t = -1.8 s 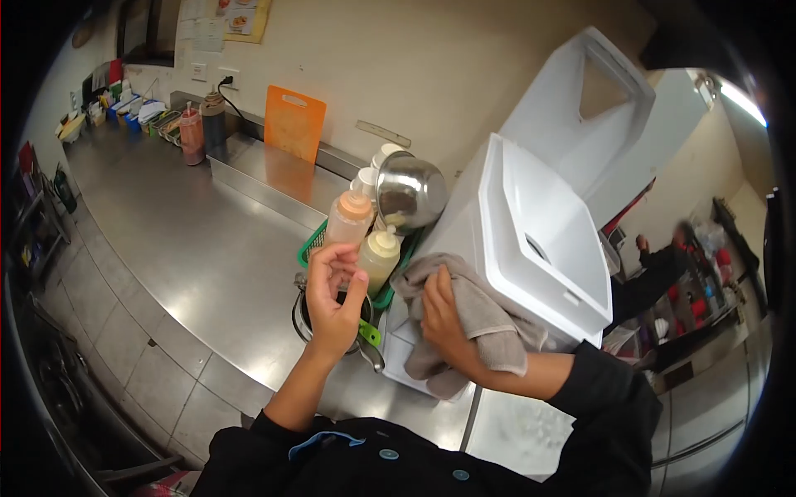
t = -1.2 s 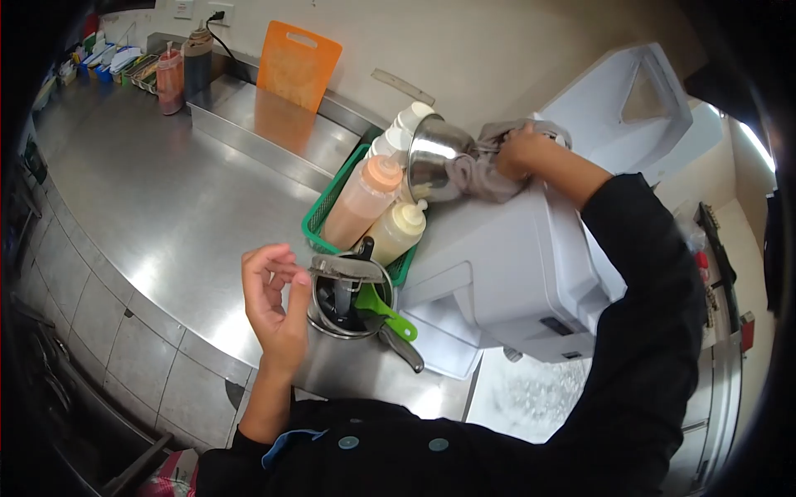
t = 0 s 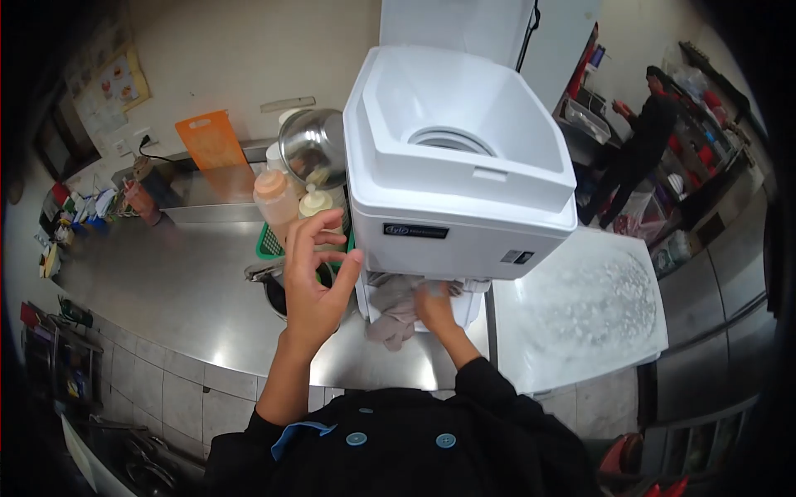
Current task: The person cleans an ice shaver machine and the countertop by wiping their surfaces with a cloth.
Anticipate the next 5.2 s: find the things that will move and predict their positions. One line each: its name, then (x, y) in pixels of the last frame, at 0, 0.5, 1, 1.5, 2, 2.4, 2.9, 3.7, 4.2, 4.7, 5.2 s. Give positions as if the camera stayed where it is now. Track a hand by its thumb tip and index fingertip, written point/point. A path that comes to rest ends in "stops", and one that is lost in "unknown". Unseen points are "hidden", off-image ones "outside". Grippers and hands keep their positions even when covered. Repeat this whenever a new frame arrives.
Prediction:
gray cloth: (396, 308) (406, 292) (436, 330) (458, 301) (465, 305) (476, 331) (447, 316) (556, 267) (529, 275) (473, 279) (591, 255)
left hand: (357, 254)/(333, 209) (388, 228)/(366, 173) (391, 228)/(368, 181) (394, 228)/(362, 182) (394, 226)/(360, 183) (397, 226)/(360, 182) (393, 227)/(359, 181) (377, 224)/(340, 171) (377, 224)/(336, 173) (332, 240)/(298, 196) (312, 224)/(284, 192)
right hand: (417, 298)/(416, 283) (451, 264)/(433, 250) (452, 314)/(435, 302) (476, 276)/(478, 263) (494, 258)/(479, 250) (498, 305)/(482, 303) (498, 278)/(474, 265) (525, 247)/(520, 238) (487, 263)/(471, 259) (435, 283)/(445, 242) (541, 245)/(561, 206)

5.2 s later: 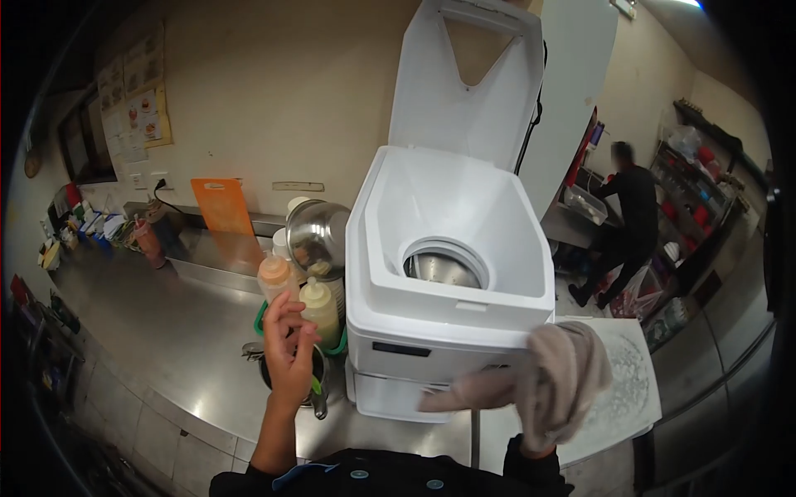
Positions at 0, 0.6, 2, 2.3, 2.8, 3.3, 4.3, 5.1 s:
gray cloth: (557, 376) (482, 337) (496, 191) (544, 193) (452, 207) (508, 283) (520, 288) (587, 326)
left hand: (310, 326)/(287, 293) (388, 353)/(366, 307) (394, 352)/(366, 310) (392, 350)/(366, 310) (391, 352)/(368, 315) (392, 351)/(367, 311) (392, 351)/(364, 308) (393, 356)/(337, 300)
right hand: (513, 366)/(533, 336) (442, 361)/(445, 290) (485, 178)/(476, 166) (535, 175)/(523, 172) (453, 237)/(436, 220) (520, 302)/(495, 295) (551, 307)/(520, 286) (603, 331)/(598, 309)

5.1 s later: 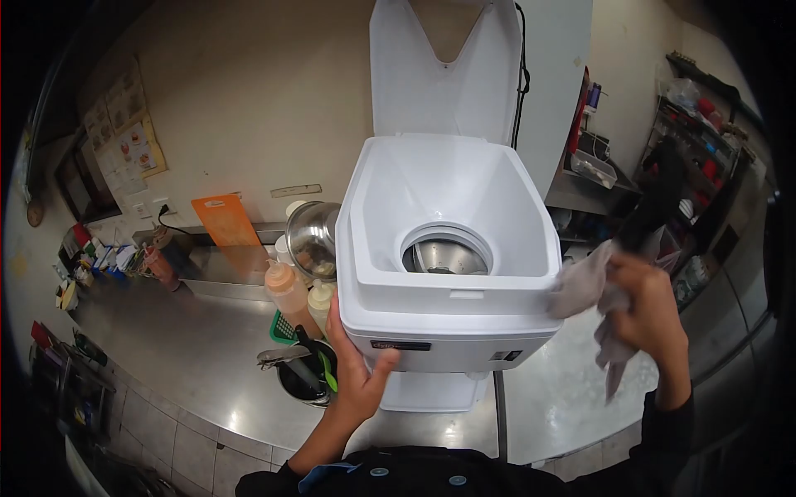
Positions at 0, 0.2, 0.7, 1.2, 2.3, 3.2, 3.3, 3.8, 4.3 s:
gray cloth: (599, 302) (596, 234) (386, 159) (381, 42) (465, 90) (469, 131) stops
left hand: (395, 353)/(334, 301) (405, 354)/(334, 301) (403, 361)/(350, 292) (406, 358)/(349, 293) (409, 363)/(343, 293) (399, 358)/(329, 294) (404, 355)/(336, 293) (407, 357)/(327, 286) (410, 358)/(327, 286)
right hand: (617, 306)/(609, 283) (627, 223)/(604, 199) (397, 143)/(377, 140) (389, 52)/(387, 34) (486, 111)/(480, 77) (479, 150)/(480, 134) (475, 153)/(477, 130) (477, 155)/(479, 131) (478, 150)/(487, 131)

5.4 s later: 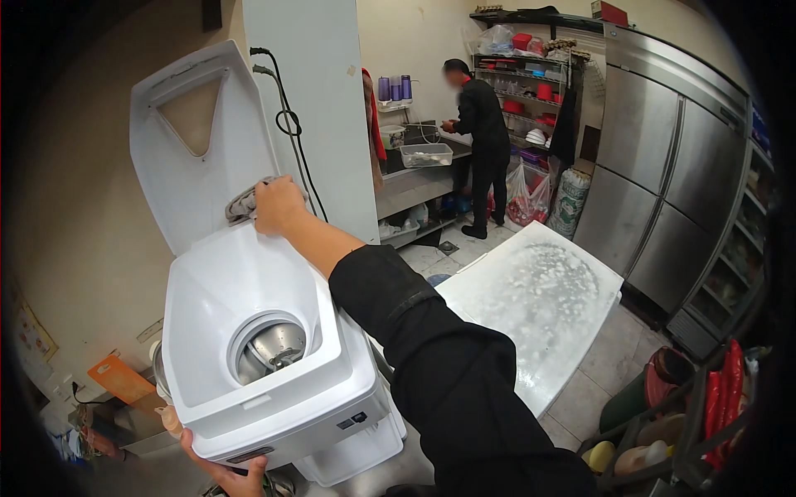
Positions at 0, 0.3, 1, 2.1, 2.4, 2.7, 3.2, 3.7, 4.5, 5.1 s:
gray cloth: (245, 204) (244, 203) (245, 204) (265, 181) (275, 200) (287, 223) (351, 355) (300, 220) (182, 255) (154, 310)
left hand: (262, 461)/(182, 427) (260, 451)/(203, 433) (264, 461)/(184, 427) (264, 457)/(186, 429) (243, 454)/(190, 423) (246, 458)/(192, 423) (245, 456)/(189, 424) (248, 455)/(187, 421) (246, 458)/(187, 422) (257, 457)/(192, 420)
right hand: (262, 219)/(270, 195) (262, 219)/(270, 194) (261, 220)/(270, 194) (275, 190)/(280, 159) (294, 204)/(290, 189) (302, 243)/(298, 226) (407, 393)/(383, 376) (327, 219)/(316, 207) (181, 249)/(170, 242) (175, 373)/(166, 364)

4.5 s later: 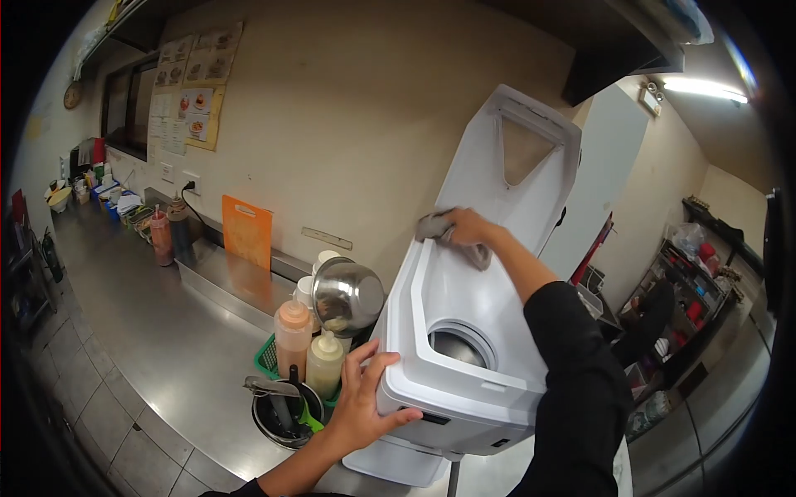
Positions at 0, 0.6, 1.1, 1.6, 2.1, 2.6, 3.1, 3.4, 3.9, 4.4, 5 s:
gray cloth: (443, 231) (434, 256) (447, 404) (569, 430) (550, 360) (473, 429) (514, 369) (477, 402) (501, 443) (475, 451) (458, 447)
left hand: (423, 416)/(393, 353) (408, 418)/(371, 349) (357, 374)/(346, 342) (406, 390)/(396, 340) (393, 388)/(381, 340) (373, 382)/(369, 335) (356, 381)/(352, 344) (387, 395)/(372, 342) (386, 385)/(379, 337) (404, 392)/(392, 344) (409, 393)/(398, 347)
right hand: (449, 228)/(440, 213) (402, 309)/(394, 294) (474, 453)/(461, 434) (560, 441)/(574, 422) (572, 349)/(547, 322) (481, 426)/(466, 417) (531, 365)/(512, 343) (494, 388)/(470, 380) (493, 453)/(500, 429) (462, 456)/(478, 438) (443, 454)/(470, 435)

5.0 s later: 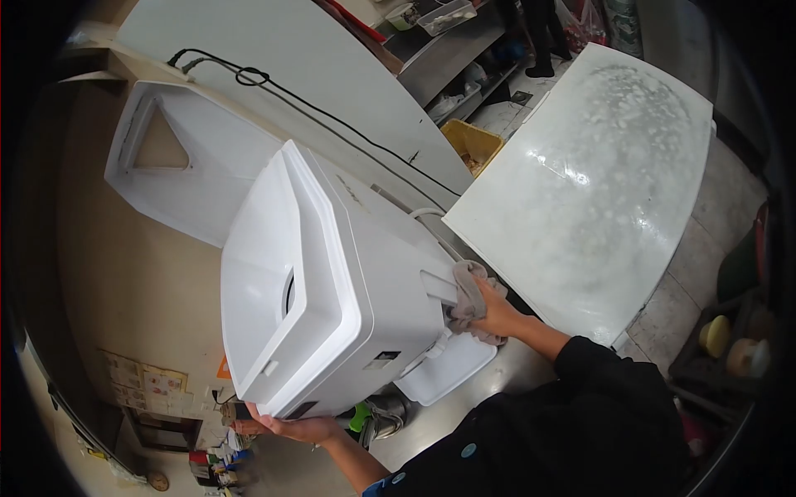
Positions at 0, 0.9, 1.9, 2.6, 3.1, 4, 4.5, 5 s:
gray cloth: (470, 298) (397, 391) (447, 365) (444, 366) (476, 355) (281, 165) (294, 162) (343, 333)
right hand: (465, 320)/(466, 276) (382, 419)/(357, 411) (443, 352)/(429, 321) (438, 318)/(422, 322) (455, 341)/(454, 324) (269, 182)/(259, 166) (281, 165)/(298, 159) (337, 348)/(326, 301)

